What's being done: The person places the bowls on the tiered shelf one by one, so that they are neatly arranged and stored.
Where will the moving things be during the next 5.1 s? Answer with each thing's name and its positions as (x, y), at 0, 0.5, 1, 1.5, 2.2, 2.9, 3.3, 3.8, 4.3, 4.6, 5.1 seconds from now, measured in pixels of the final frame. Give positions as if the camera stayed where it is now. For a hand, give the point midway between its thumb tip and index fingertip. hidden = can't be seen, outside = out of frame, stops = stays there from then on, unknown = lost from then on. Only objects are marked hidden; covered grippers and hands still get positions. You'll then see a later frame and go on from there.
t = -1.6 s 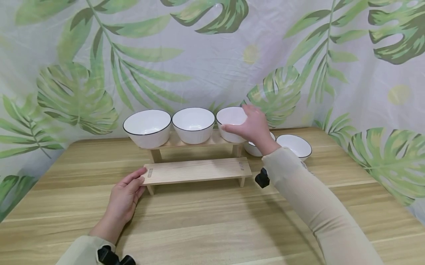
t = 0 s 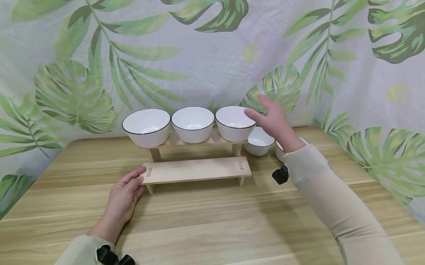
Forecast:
white bowl with black rim: (290, 149) (290, 149) (290, 149) (290, 149) (289, 149) (290, 148) (290, 148) (289, 147) (290, 140) (289, 136) (289, 127)
right hand: (244, 102) (257, 106) (267, 114) (276, 127) (279, 137) (281, 144) (281, 145) (281, 144) (283, 135) (281, 134) (281, 124)

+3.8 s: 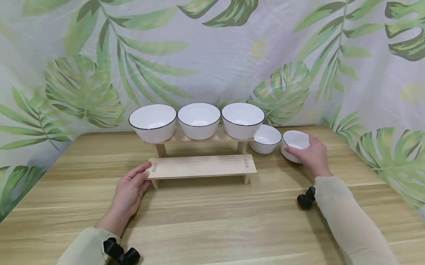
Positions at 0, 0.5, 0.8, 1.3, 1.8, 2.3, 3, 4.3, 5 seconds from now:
white bowl with black rim: (297, 146) (298, 139) (299, 135) (299, 126) (298, 119) (283, 119) (234, 136) (176, 164) (176, 163)
right hand: (288, 143) (290, 134) (289, 133) (289, 123) (288, 114) (274, 111) (225, 130) (169, 160) (166, 160)

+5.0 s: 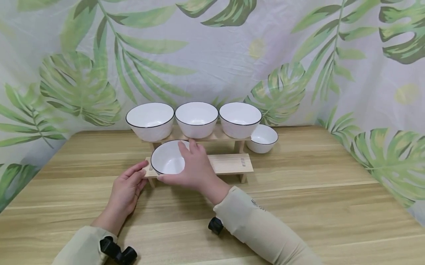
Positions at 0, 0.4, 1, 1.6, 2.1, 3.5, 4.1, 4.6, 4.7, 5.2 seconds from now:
right hand: (164, 158) (163, 158) (173, 140) (205, 111) (245, 97) (264, 130) (256, 135) (258, 135) (258, 135) (255, 137)

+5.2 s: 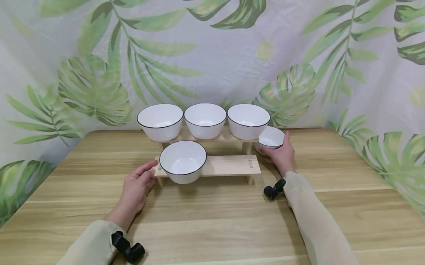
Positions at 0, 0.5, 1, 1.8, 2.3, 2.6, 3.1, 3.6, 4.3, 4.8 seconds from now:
white bowl with black rim: (270, 140) (274, 138) (282, 133) (290, 122) (285, 115) (269, 115) (242, 134) (237, 154) (231, 162) (227, 163)
right hand: (263, 138) (267, 135) (274, 132) (286, 121) (283, 117) (275, 118) (251, 136) (238, 152) (231, 159) (228, 160)

